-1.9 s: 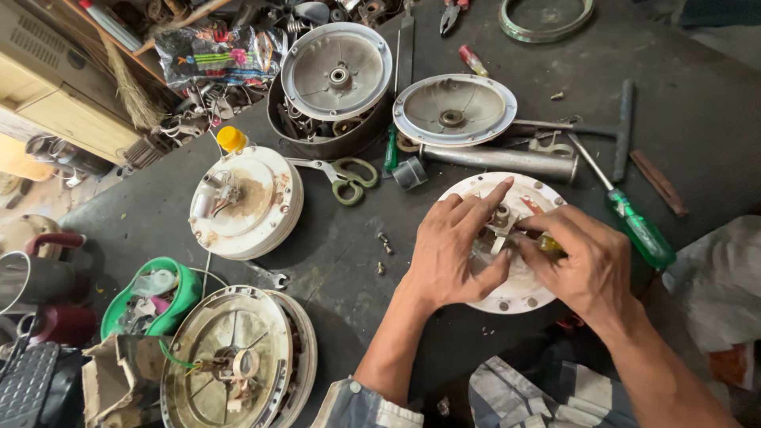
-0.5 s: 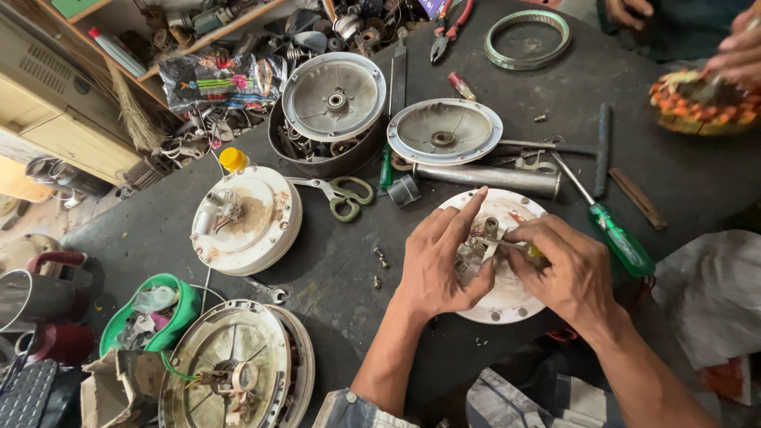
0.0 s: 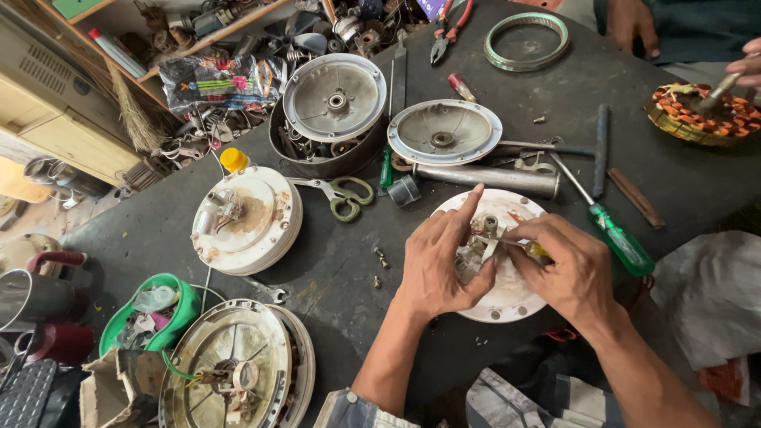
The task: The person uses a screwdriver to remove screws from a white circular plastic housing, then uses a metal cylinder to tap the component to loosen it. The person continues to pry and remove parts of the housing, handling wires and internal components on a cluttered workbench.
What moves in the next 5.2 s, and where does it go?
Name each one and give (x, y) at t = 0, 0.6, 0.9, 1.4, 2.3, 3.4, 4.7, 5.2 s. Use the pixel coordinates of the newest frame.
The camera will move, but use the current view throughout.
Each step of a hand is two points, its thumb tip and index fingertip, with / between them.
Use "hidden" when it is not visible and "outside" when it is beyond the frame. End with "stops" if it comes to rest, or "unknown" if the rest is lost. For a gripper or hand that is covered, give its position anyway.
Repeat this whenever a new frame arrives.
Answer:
yellow-handled screwdriver: (537, 250) (543, 244) (539, 248) (544, 264) (437, 288) (566, 253) (561, 269) (565, 270)
small white plastic ring bracket: (485, 246) (492, 250) (485, 250) (487, 260) (484, 243) (469, 239) stops
left hand: (490, 260)/(476, 183) (498, 264)/(481, 185) (484, 256)/(477, 186) (476, 266)/(488, 203) (479, 250)/(471, 201) (461, 227)/(473, 211) stops
right hand: (511, 249)/(514, 234) (518, 242)/(527, 223) (515, 248)/(525, 233) (517, 263)/(527, 245) (424, 290)/(427, 275) (558, 258)/(565, 238) (561, 281)/(568, 263) (564, 281)/(572, 263)

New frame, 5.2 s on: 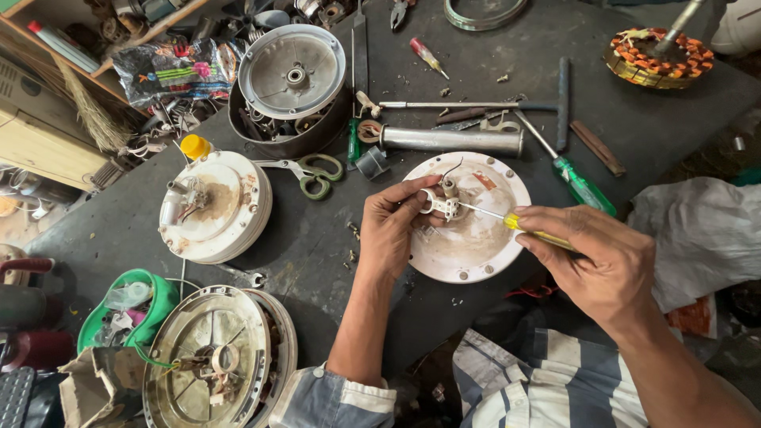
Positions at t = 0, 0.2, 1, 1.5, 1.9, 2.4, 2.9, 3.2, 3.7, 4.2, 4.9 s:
yellow-handled screwdriver: (521, 224) (521, 224) (511, 222) (510, 220) (515, 219) (514, 226) (514, 224) (516, 226) (517, 228) (512, 229) (502, 227)
small white plastic ring bracket: (438, 204) (439, 205) (437, 205) (438, 206) (438, 205) (439, 206) (445, 205) (454, 205) (446, 204) stops
left hand: (425, 193)/(437, 179) (426, 193)/(438, 179) (425, 195)/(434, 179) (425, 196)/(434, 180) (425, 194)/(434, 180) (425, 195)/(435, 179) (417, 209)/(435, 167) (458, 224)/(450, 169) (460, 211)/(450, 169) (459, 215)/(450, 172) (458, 211)/(442, 164)
right hand: (521, 235)/(526, 216) (523, 235)/(527, 216) (520, 237)/(510, 224) (517, 232)/(511, 214) (509, 237)/(506, 221) (511, 234)/(519, 215) (514, 233)/(517, 215) (514, 235)/(518, 216) (522, 238)/(521, 217) (513, 243)/(515, 213) (507, 242)/(509, 215)

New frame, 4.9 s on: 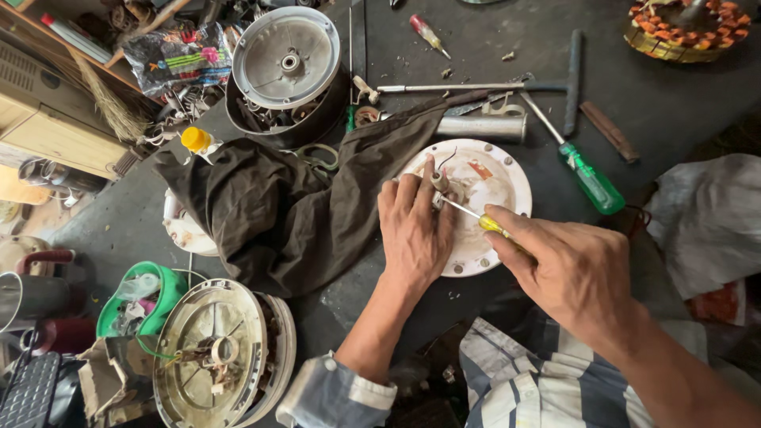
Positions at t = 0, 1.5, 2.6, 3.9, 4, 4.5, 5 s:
yellow-handled screwdriver: (490, 224) (502, 224) (496, 216) (492, 212) (486, 212) (498, 211) (505, 207)
right hand: (494, 239)/(497, 210) (503, 239)/(511, 210) (493, 234)/(492, 206) (493, 229)/(488, 200) (490, 232)/(483, 202) (497, 228)/(475, 209) (478, 228)/(481, 196)

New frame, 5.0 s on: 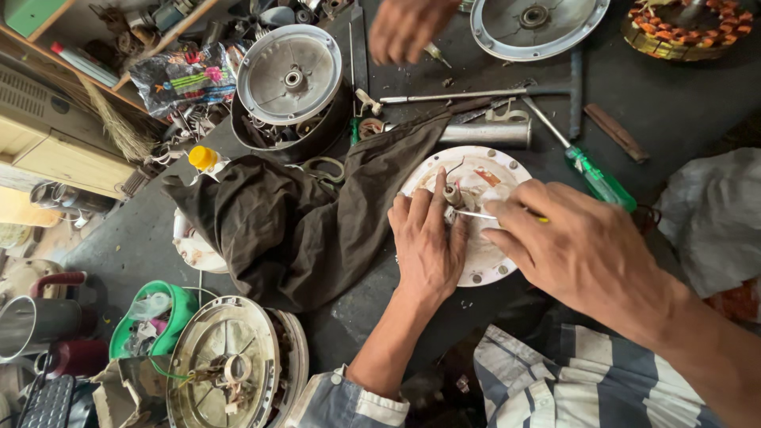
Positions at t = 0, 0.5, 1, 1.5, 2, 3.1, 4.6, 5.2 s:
yellow-handled screwdriver: (518, 216) (517, 212) (506, 194) (507, 191) (517, 188) (527, 195) (437, 331) (609, 236)
small white plastic ring bracket: (449, 214) (451, 214) (452, 219) (452, 221) (454, 223) (354, 223) (350, 239) (376, 269)
dark brown cloth: (300, 220) (300, 220) (300, 220) (300, 220) (300, 220) (288, 211) (286, 196) (287, 195)
left hand: (463, 217)/(440, 169) (464, 219)/(442, 168) (467, 219)/(448, 170) (469, 221)/(453, 174) (473, 222)/(447, 166) (362, 221)/(363, 218) (343, 216)/(359, 204) (359, 200)/(335, 164)
right hand: (492, 238)/(494, 206) (511, 220)/(495, 206) (469, 201)/(460, 173) (469, 208)/(462, 180) (474, 211)/(461, 183) (495, 200)/(484, 184) (419, 325)/(394, 309) (573, 246)/(574, 183)

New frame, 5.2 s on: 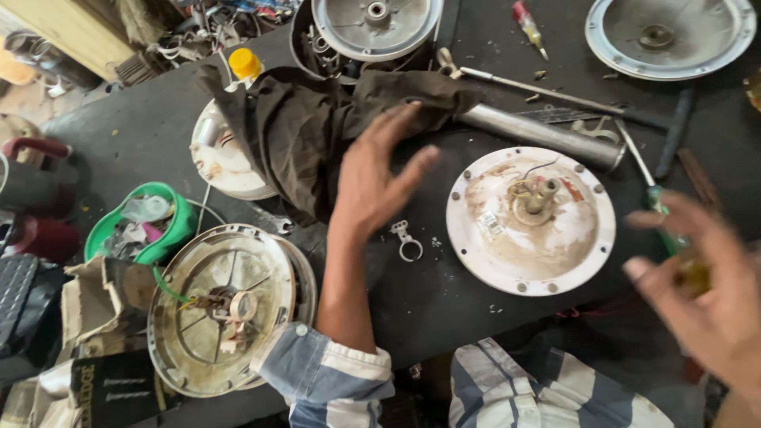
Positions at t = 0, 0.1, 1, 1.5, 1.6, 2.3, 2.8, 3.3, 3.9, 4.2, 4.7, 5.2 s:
yellow-handled screwdriver: (687, 267) (730, 231) (652, 326) (659, 319) (656, 319) (693, 287) (727, 171) (706, 165) (737, 173) (688, 261) (680, 304) (678, 306)
white circular fan motor housing: (530, 221) (530, 221) (536, 217) (535, 215) (535, 214) (544, 207) (533, 207) (502, 202) (493, 205) (497, 210) (497, 212) (509, 220)
left hand: (432, 155)/(410, 107) (485, 185)/(460, 111) (545, 211)/(503, 130) (541, 198)/(499, 129) (542, 197)/(500, 129) (557, 182)/(516, 120) (543, 170)/(523, 125) (513, 163)/(513, 131) (501, 167)/(504, 138) (504, 169)/(507, 140) (503, 175)/(506, 140) (521, 183)/(511, 141)
right hand: (641, 267)/(666, 204) (692, 238)/(727, 176) (635, 321)/(629, 293) (642, 310)/(630, 283) (639, 312)/(627, 282) (694, 301)/(688, 268) (721, 178)/(720, 153) (697, 168)/(699, 149) (755, 177)/(757, 160) (713, 274)/(707, 246) (687, 322)/(704, 302) (693, 329)/(691, 296)

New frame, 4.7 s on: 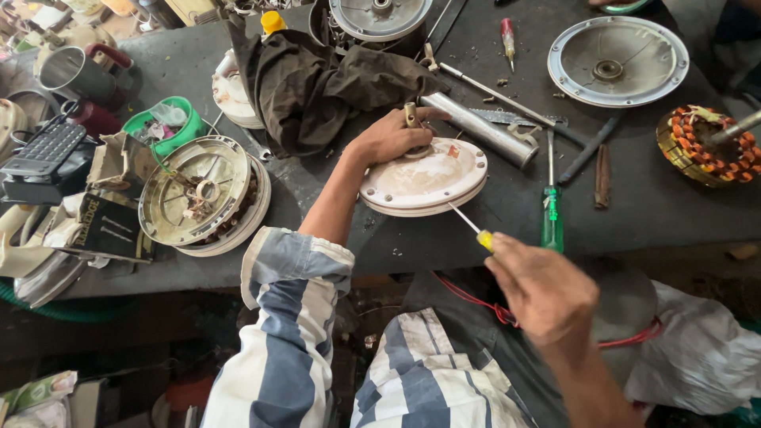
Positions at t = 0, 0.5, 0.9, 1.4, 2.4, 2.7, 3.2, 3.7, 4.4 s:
yellow-handled screwdriver: (486, 239) (495, 249) (504, 260) (507, 263) (514, 237) (492, 263) (493, 252) (488, 280) (485, 264)
white circular fan motor housing: (422, 175) (429, 183) (436, 188) (440, 189) (443, 184) (449, 184) (445, 184) (459, 183) (458, 178)
left hand: (426, 139)/(445, 118) (437, 149)/(446, 118) (448, 159)/(455, 115) (449, 169)/(459, 112) (451, 150)/(439, 114) (453, 151)/(435, 131) (462, 157)/(445, 113) (466, 150)/(445, 107) (462, 146)/(446, 110)
right hand: (491, 257)/(500, 238) (503, 272)/(502, 240) (518, 279)/(495, 237) (504, 271)/(496, 240) (518, 252)/(505, 225) (495, 274)/(484, 243) (475, 241)/(485, 237) (490, 294)/(490, 274) (482, 273)/(482, 253)

